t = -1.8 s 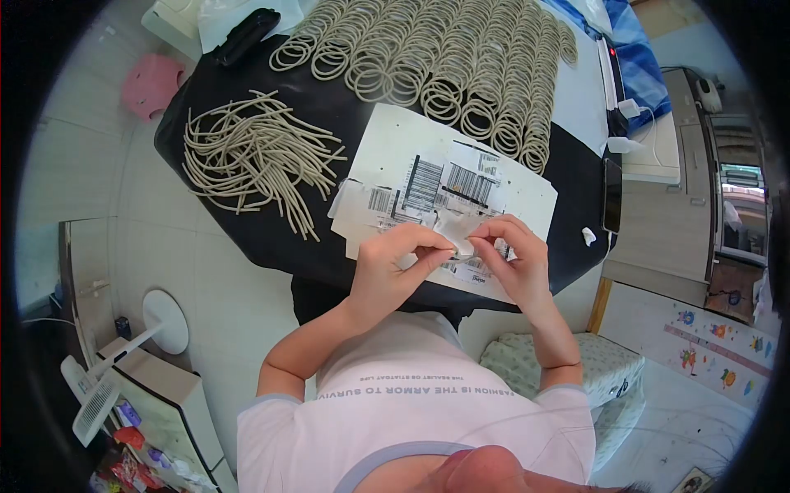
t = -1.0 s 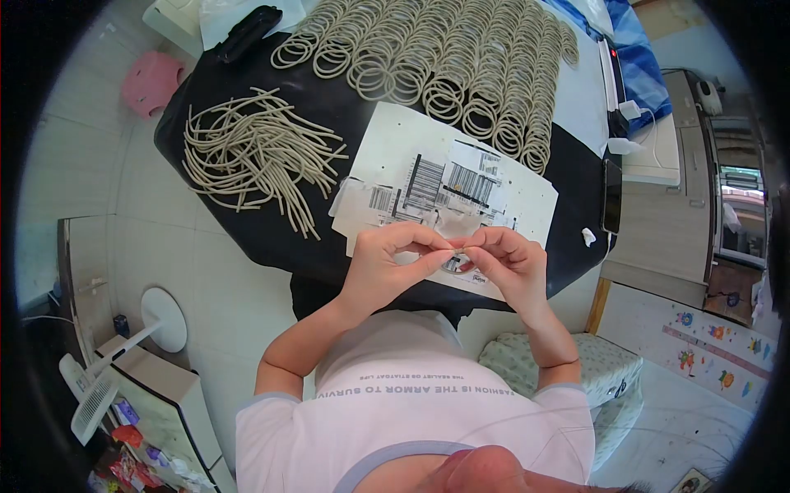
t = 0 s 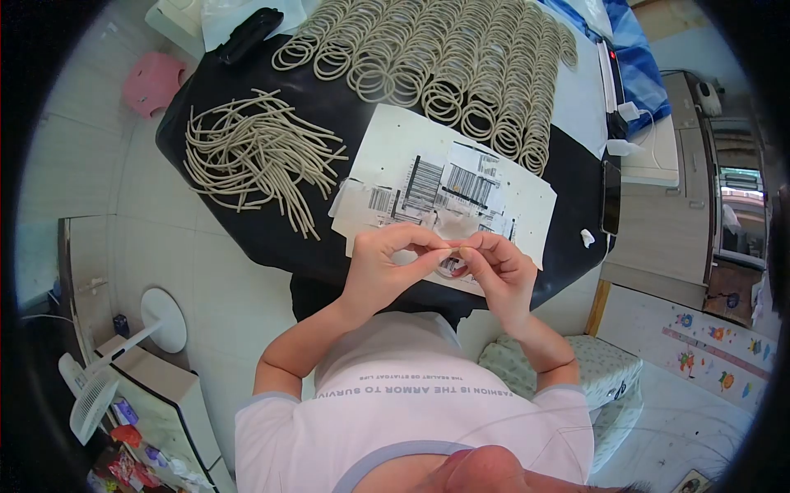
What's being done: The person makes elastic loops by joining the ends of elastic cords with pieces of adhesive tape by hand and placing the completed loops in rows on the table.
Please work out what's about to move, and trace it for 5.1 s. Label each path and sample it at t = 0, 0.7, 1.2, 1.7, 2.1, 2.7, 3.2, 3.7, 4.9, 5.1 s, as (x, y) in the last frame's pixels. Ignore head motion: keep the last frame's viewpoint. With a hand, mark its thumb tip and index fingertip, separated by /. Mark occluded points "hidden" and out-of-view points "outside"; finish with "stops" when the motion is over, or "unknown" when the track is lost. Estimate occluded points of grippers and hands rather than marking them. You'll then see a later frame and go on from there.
beige elastic cord: (454, 265) (451, 275) (571, 136) (569, 61) stops
beige elastic cord: hidden hidden hidden hidden hidden hidden (292, 163) (462, 258) (466, 252) (464, 252)
left hand: (439, 257)/(441, 249) (443, 259)/(442, 252) (336, 145)/(342, 115) (318, 130)/(316, 111) (318, 135)/(315, 116) (316, 146)/(307, 137) (307, 149)/(299, 147) (436, 260)/(439, 248) (447, 255)/(451, 245) (447, 256)/(451, 245)
right hand: (467, 254)/(460, 242) (450, 261)/(447, 251) (593, 130)/(589, 130) (581, 61)/(580, 63) (587, 67)/(586, 68) (490, 199)/(485, 193) (479, 230)/(476, 219) (491, 253)/(484, 228) (480, 240)/(478, 229) (477, 242)/(478, 232)

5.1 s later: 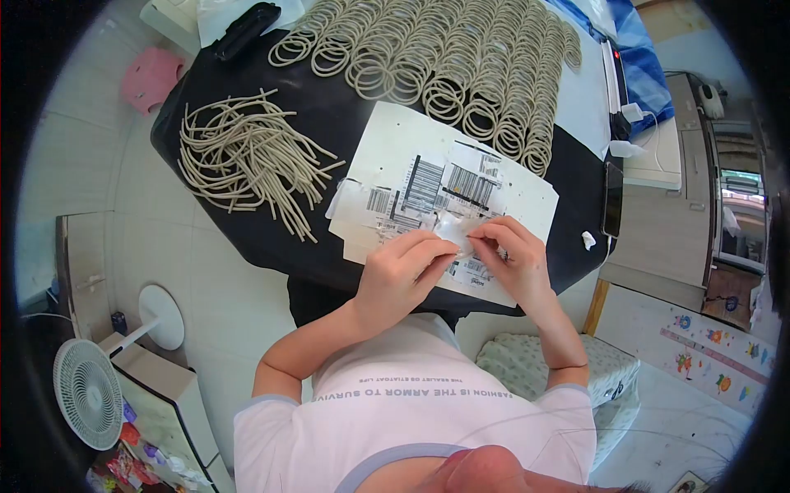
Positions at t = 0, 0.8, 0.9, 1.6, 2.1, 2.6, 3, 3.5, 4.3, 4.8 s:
beige elastic cord: (464, 255) (461, 255) (460, 255) (459, 261) (458, 262) (455, 261) (454, 261) (454, 273) (589, 76) (574, 65)
left hand: (447, 259)/(451, 249) (449, 260)/(449, 251) (448, 261)/(449, 251) (440, 259)/(442, 247) (440, 259)/(443, 248) (438, 256)/(440, 246) (437, 253)/(438, 244) (443, 261)/(442, 252) (307, 160)/(323, 137) (322, 150)/(324, 137)
right hand: (478, 245)/(479, 235) (473, 247)/(474, 234) (473, 247)/(474, 234) (472, 254)/(464, 243) (470, 255)/(463, 247) (468, 254)/(461, 240) (468, 254)/(461, 239) (455, 258)/(449, 247) (603, 82)/(603, 83) (589, 63)/(589, 66)

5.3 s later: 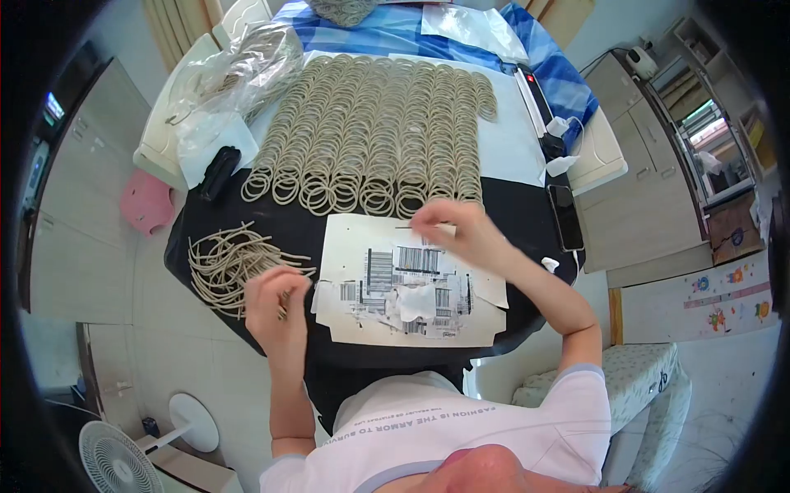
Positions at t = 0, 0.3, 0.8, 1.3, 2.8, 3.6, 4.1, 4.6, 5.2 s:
beige elastic cord: (284, 301) (380, 337) (422, 323) (419, 317) (414, 319) (405, 327) stops
left hand: (305, 281)/(300, 283) (372, 332)/(369, 329) (393, 327)/(401, 317) (401, 325)/(399, 316) (399, 326)/(397, 318) stops
right hand: (422, 235)/(415, 219) (398, 341)/(372, 298) (450, 302)/(439, 292) (434, 305)/(432, 297) (429, 307)/(426, 299) (419, 316)/(414, 315) stops

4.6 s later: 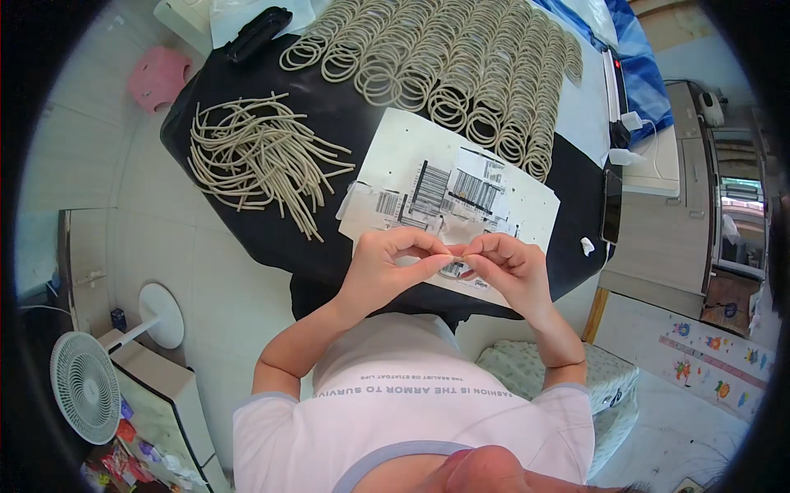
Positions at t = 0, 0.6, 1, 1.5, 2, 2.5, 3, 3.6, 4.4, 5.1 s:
beige elastic cord: (458, 267) (457, 270) (457, 270) (455, 268) (452, 267) (439, 281) (591, 96) (574, 78) stops
beige elastic cord: hidden hidden hidden hidden hidden hidden hidden hidden (423, 255) (478, 267)
left hand: (441, 261)/(441, 254) (439, 263)/(441, 253) (439, 261)/(441, 252) (438, 259)/(440, 249) (433, 256)/(435, 248) (438, 250)/(447, 237) (330, 147)/(324, 129) (340, 151)/(331, 136) (407, 242)/(412, 229) (448, 263)/(451, 252)
right hand: (471, 259)/(464, 255) (470, 260)/(462, 253) (470, 259)/(461, 248) (469, 259)/(461, 246) (467, 261)/(472, 245) (449, 265)/(442, 258) (604, 105)/(599, 104) (590, 79)/(590, 82) (474, 274)/(476, 229) (508, 260)/(499, 247)

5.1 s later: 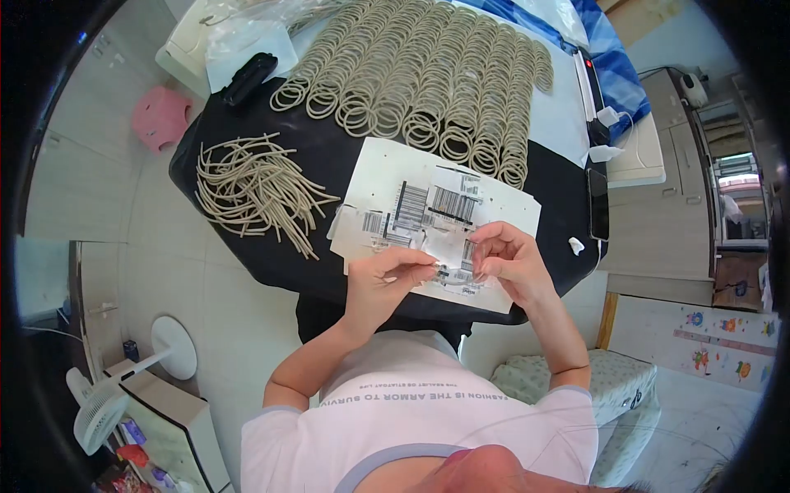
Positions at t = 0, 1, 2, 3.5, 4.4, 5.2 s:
beige elastic cord: (457, 271) (444, 266) (438, 269) (432, 291) stops
left hand: (428, 270)/(430, 260) (431, 274)/(431, 264) (425, 274)/(427, 264) (424, 289)/(426, 286) (424, 286)/(426, 281) (424, 284)/(428, 278)
right hand: (483, 261)/(474, 250) (459, 257)/(461, 248) (456, 264)/(456, 257) (450, 289)/(442, 277) (449, 285)/(443, 276) (451, 281)/(442, 274)

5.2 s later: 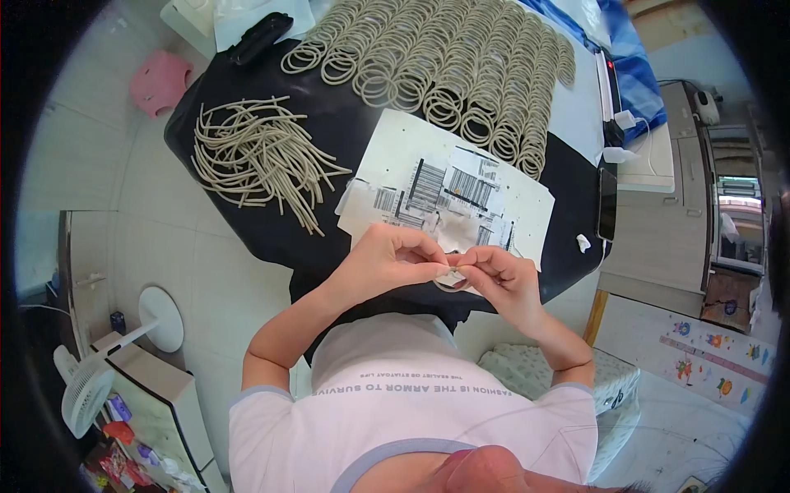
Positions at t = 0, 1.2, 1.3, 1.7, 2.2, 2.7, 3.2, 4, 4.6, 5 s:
beige elastic cord: (452, 280) (561, 140) (579, 106) (567, 83) stops
beige elastic cord: hidden hidden hidden hidden hidden (341, 178) (454, 239) (465, 262) stops
left hand: (439, 271)/(442, 264) (338, 178)/(342, 156) (335, 181)/(335, 161) (335, 187)/(338, 161) (329, 189)/(328, 177) (332, 181)/(332, 176) (416, 242)/(426, 226) (447, 265)/(450, 251) (445, 259)/(449, 245) (446, 256)/(448, 247)
right hand: (466, 270)/(457, 261) (582, 132)/(577, 132) (597, 109)/(593, 110) (578, 83)/(577, 87) (579, 87)/(578, 90) (483, 205)/(480, 193) (480, 252)/(474, 228) (482, 249)/(479, 237) (481, 245)/(477, 235) (481, 248)/(479, 241)

